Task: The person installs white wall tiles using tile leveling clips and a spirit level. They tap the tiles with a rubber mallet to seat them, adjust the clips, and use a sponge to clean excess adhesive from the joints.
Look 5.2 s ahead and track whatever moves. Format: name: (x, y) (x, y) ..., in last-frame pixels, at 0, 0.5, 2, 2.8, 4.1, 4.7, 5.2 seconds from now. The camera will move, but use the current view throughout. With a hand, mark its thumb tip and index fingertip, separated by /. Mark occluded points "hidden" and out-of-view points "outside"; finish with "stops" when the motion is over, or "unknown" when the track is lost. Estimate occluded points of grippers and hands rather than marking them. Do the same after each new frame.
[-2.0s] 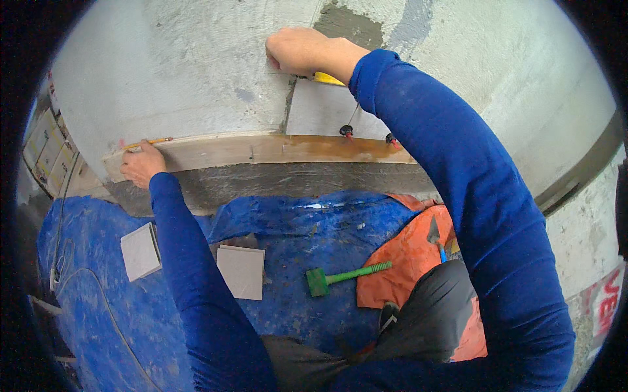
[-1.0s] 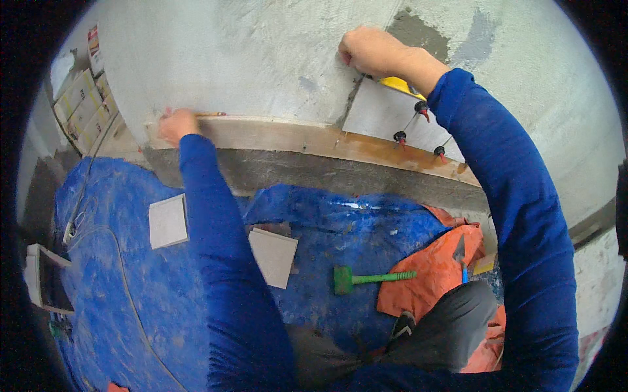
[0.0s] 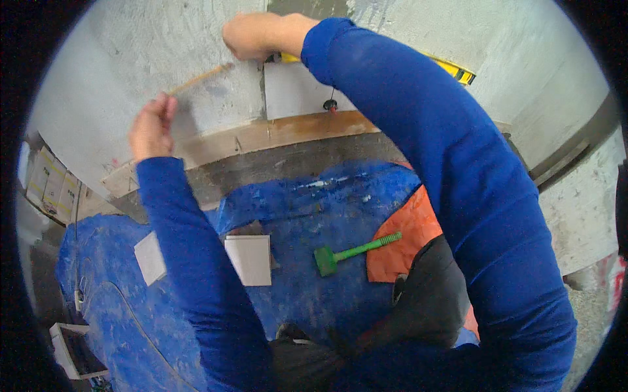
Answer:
orange pencil: (198, 79) (228, 79) (207, 81) (148, 248) (128, 163) (149, 153) (149, 153)
left hand: (158, 97)/(159, 98) (201, 95)/(200, 95) (181, 102)/(183, 100) (147, 262)/(147, 269) (148, 143)/(136, 144) (237, 81)/(234, 75) (252, 66)/(248, 65)
right hand: (245, 52)/(244, 51) (248, 48)/(245, 46) (262, 45)/(261, 43) (255, 48)/(255, 44) (262, 44)/(260, 41) (246, 55)/(246, 52) (277, 76)/(270, 67)

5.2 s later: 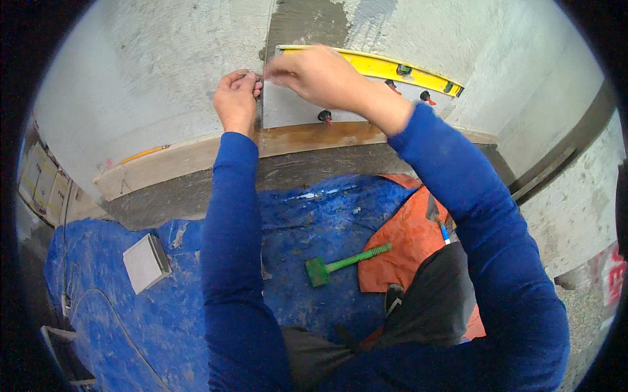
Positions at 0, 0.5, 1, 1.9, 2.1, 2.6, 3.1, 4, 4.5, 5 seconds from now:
small metal nail: (260, 79) (242, 75) (272, 137) (292, 245) (299, 245) (220, 243) hidden hidden hidden hidden
left hand: (252, 74)/(248, 72) (233, 71)/(229, 72) (268, 119)/(268, 116) (293, 238)/(291, 240) (297, 239)/(294, 241) (224, 247)/(228, 246) unknown
right hand: (279, 83)/(272, 74) (355, 210)/(349, 204) (351, 221)/(352, 216) (347, 238)/(346, 236) (347, 238)/(348, 237) (351, 279)/(353, 279) (386, 217)/(395, 209) (44, 229)/(55, 230) (113, 282)/(117, 283) unknown

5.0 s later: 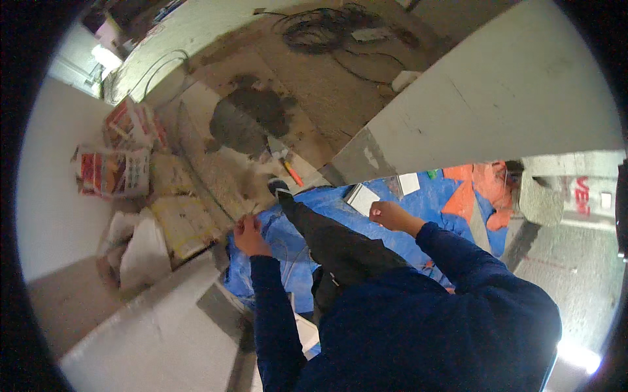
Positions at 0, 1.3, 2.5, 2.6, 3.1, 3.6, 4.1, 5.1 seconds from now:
left hand: (247, 217)/(246, 217) (161, 207)/(169, 217) (107, 98)/(109, 105) (108, 107)/(107, 115) (120, 100)/(116, 104) (133, 61)/(133, 65) (154, 7)/(154, 8) (163, 5)/(163, 8)
right hand: (372, 218)/(374, 218) (331, 149)/(334, 150) (242, 79)/(245, 79) (231, 58)/(234, 59) outside (236, 10)/(239, 11) outside outside

